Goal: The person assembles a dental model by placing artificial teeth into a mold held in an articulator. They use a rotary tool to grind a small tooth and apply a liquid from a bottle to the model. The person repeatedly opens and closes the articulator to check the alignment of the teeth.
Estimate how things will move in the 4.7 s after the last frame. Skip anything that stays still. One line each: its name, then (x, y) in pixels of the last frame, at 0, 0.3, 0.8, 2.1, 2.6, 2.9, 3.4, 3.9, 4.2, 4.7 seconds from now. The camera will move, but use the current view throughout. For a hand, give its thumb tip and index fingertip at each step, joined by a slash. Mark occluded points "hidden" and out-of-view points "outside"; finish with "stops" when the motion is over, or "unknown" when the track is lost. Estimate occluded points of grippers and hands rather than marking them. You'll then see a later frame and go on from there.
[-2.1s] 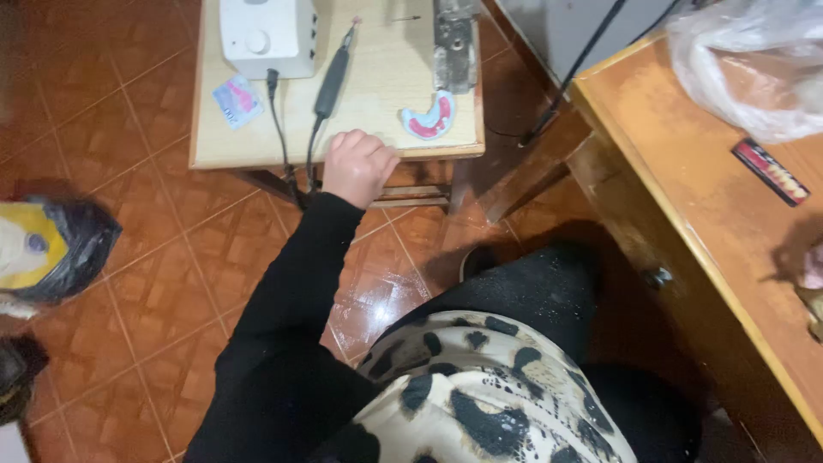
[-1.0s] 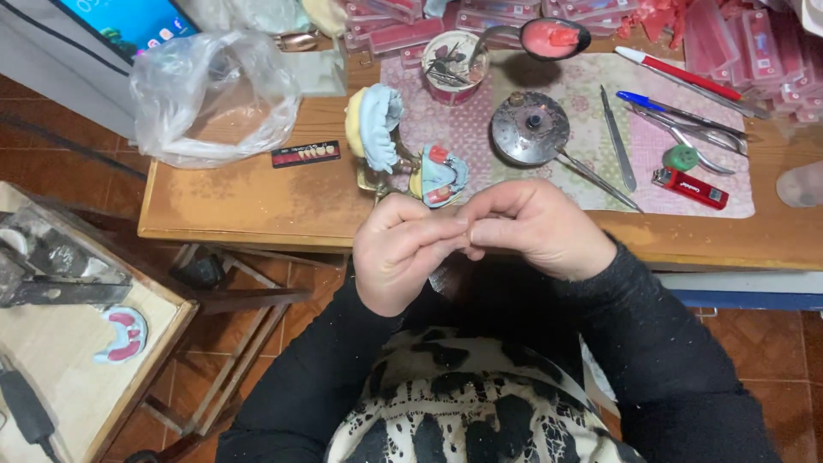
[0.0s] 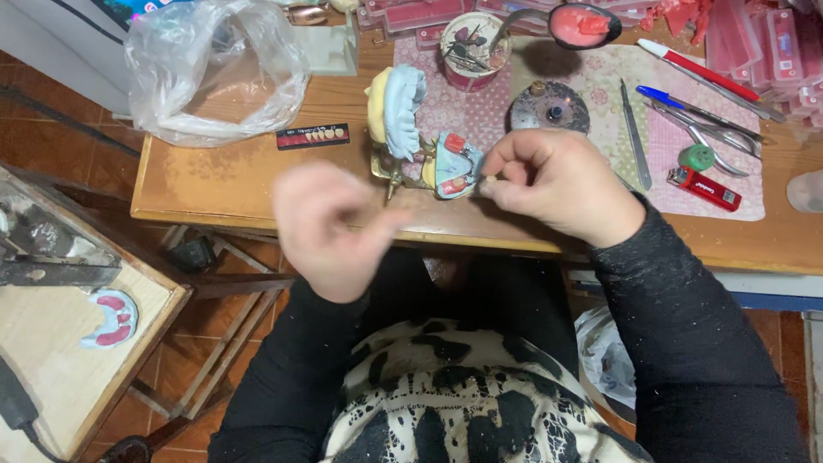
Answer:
small artificial tooth: (489, 179) (447, 189) (451, 189) (451, 188) (454, 189) (455, 191) (455, 192) (454, 190) (454, 189) hidden
left hand: (418, 217)/(362, 183) (432, 199)/(351, 77) (440, 195)/(381, 83) (412, 158)/(389, 80) (410, 156)/(387, 80) stops
right hand: (485, 192)/(490, 184) (454, 196)/(454, 184) (448, 196)/(460, 186) (451, 196)/(445, 190) (453, 195)/(449, 194) (453, 195)/(450, 196) (454, 196)/(451, 190) (451, 198)/(448, 191) (451, 196)/(448, 195) (453, 194)/(453, 198)

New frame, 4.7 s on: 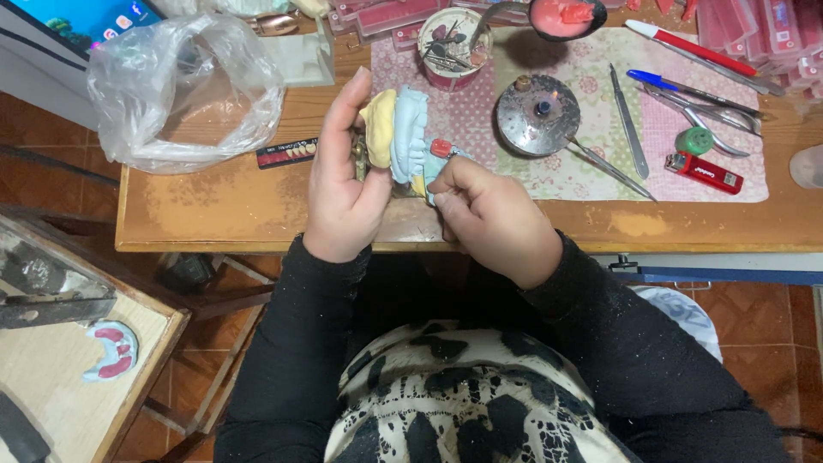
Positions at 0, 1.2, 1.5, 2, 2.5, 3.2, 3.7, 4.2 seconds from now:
brass articulator with blue and yellow dental casts: (405, 144) (408, 166) (450, 195) (464, 205) (469, 207) (462, 203) (460, 204) (475, 206)
small artificial tooth: hidden (429, 236) (436, 244) (451, 224) (454, 226) (439, 219) (438, 219) (461, 227)
left hand: (387, 158)/(359, 87) (393, 135)/(379, 75) (433, 147)/(431, 116) (440, 160)/(433, 156) (444, 163)/(440, 158) (448, 153)/(454, 147) (450, 154)/(459, 143) (446, 172)/(447, 156)
right hand: (438, 197)/(438, 201) (438, 248)/(463, 141) (435, 283)/(514, 124) (460, 283)/(483, 127) (461, 285)/(487, 124) (440, 269)/(481, 132) (439, 270)/(478, 132) (464, 282)/(481, 129)

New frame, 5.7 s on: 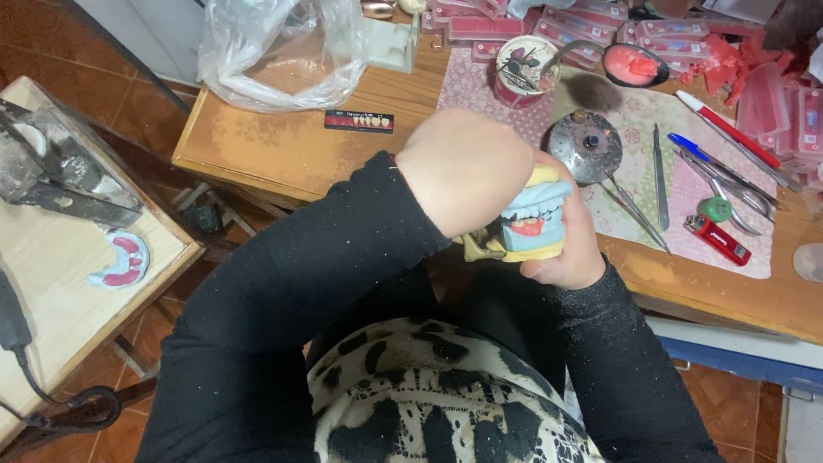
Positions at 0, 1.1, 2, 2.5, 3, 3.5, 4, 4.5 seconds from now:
brass articulator with blue and yellow dental casts: (527, 215) (496, 171) (490, 162) (492, 151) (476, 145) stops
small artificial tooth: (525, 221) (484, 229) (481, 225) (480, 199) stops
left hand: (498, 183)/(496, 177) (504, 129)/(513, 94) (502, 122)/(512, 82) (500, 121)/(502, 86) (472, 129)/(459, 62) (467, 211)/(478, 193) (471, 193)/(481, 177) (469, 192)/(476, 169)
right hand: (531, 269)/(528, 155) (469, 263)/(583, 142) (464, 256)/(553, 154) (479, 213)/(495, 182) (480, 210)/(494, 193) stops

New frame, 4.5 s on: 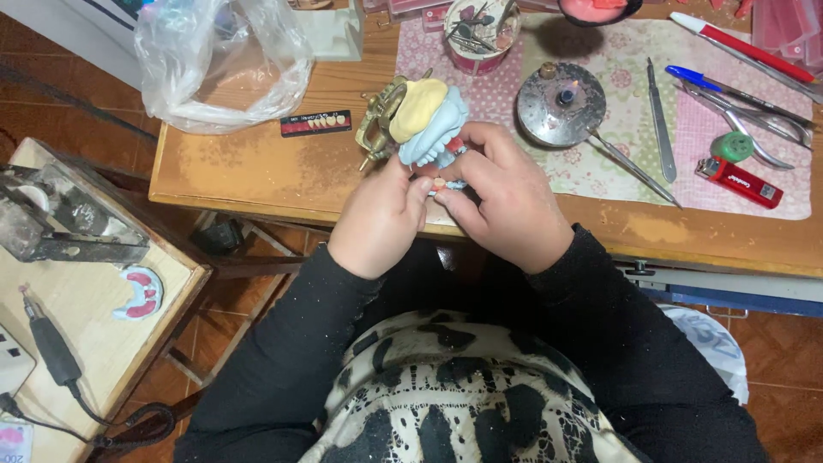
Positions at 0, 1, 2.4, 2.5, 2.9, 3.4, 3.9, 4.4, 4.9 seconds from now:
brass articulator with blue and yellow dental casts: (418, 132) (421, 134) (420, 132) (420, 132) (420, 134) (419, 134) (420, 133) (430, 137) (439, 155)
small artificial tooth: (438, 183) (437, 185) (434, 184) (434, 183) (436, 184) (437, 184) (431, 185) (430, 188) (437, 213)
left hand: (426, 181)/(431, 154) (417, 204)/(422, 186) (412, 191)/(413, 172) (415, 188)/(417, 171) (428, 189)/(423, 173) (425, 189)/(425, 171) (427, 211)/(412, 176) (427, 142)/(417, 63) (435, 124)/(407, 74)
right hand: (441, 194)/(448, 174) (441, 193)/(453, 177) (442, 196)/(452, 180) (442, 196)/(451, 179) (439, 195)/(449, 180) (438, 194)/(449, 178) (439, 195)/(450, 177) (438, 203)/(465, 126) (430, 231)/(499, 100)

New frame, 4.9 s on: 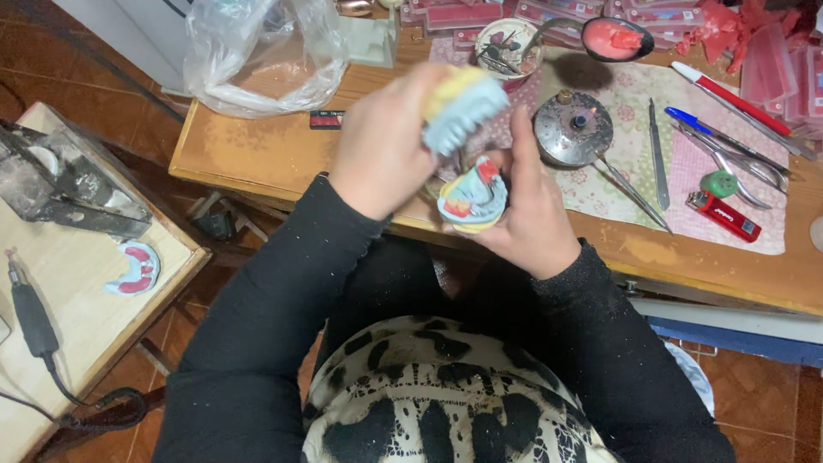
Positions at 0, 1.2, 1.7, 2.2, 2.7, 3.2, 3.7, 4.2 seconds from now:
brass articulator with blue and yellow dental casts: (464, 152) (515, 211) (522, 221) (520, 224) (517, 223) (519, 192) (511, 191) (512, 195)
small artificial tooth: (455, 206) hidden hidden hidden hidden (505, 204) (490, 205) (490, 208)
left hand: (465, 122)/(447, 73) (481, 239)/(490, 167) (459, 267)/(464, 214) (453, 271)/(463, 215) (453, 258)/(464, 210) (485, 171)/(501, 145) (502, 182)/(514, 145) (501, 180)/(513, 146)
right hand: (444, 225)/(523, 109) (490, 284)/(504, 145) (472, 275)/(480, 168) (472, 268)/(480, 173) (476, 268)/(483, 179) (509, 266)/(538, 135) (503, 259)/(543, 129) (500, 265)/(543, 136)

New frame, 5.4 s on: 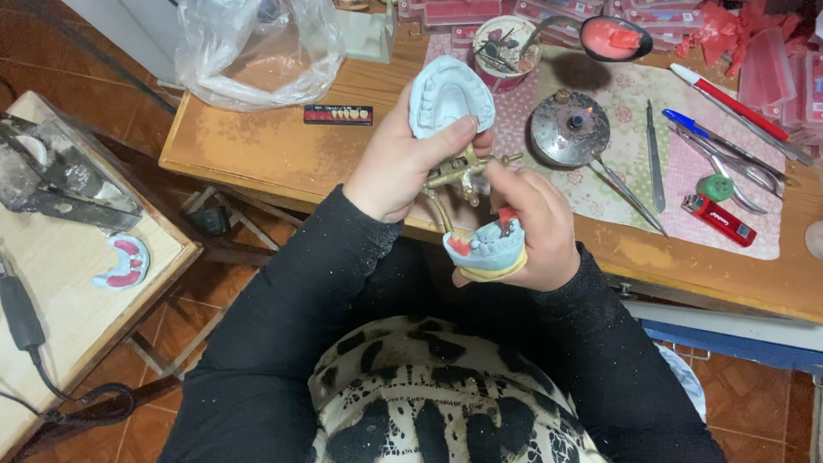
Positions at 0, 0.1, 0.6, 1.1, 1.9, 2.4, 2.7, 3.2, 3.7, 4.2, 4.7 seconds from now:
brass articulator with blue and yellow dental casts: (465, 174) (467, 176) (488, 178) (488, 175) (486, 175) (445, 134) (422, 125) stops
small artificial tooth: (459, 239) (463, 239) (512, 213) (523, 200) (520, 201) (469, 197) (433, 189) (439, 188) (443, 189) (450, 191) (451, 190)
left hand: (468, 124)/(466, 82) (466, 127)/(461, 78) (466, 130)/(460, 83) (464, 126)/(460, 90) (463, 127)/(461, 87) (433, 94)/(396, 23) (422, 106)/(395, 51) (416, 112)/(380, 48) (438, 196)/(436, 177) (442, 195)/(439, 180) (440, 197)/(435, 185)
right hand: (448, 275)/(502, 162) (451, 275)/(489, 178) (512, 276)/(531, 156) (529, 268)/(541, 146) (524, 267)/(539, 147) (467, 234)/(515, 139) (453, 208)/(469, 148) (450, 203)/(456, 182) (458, 200)/(461, 183) stops

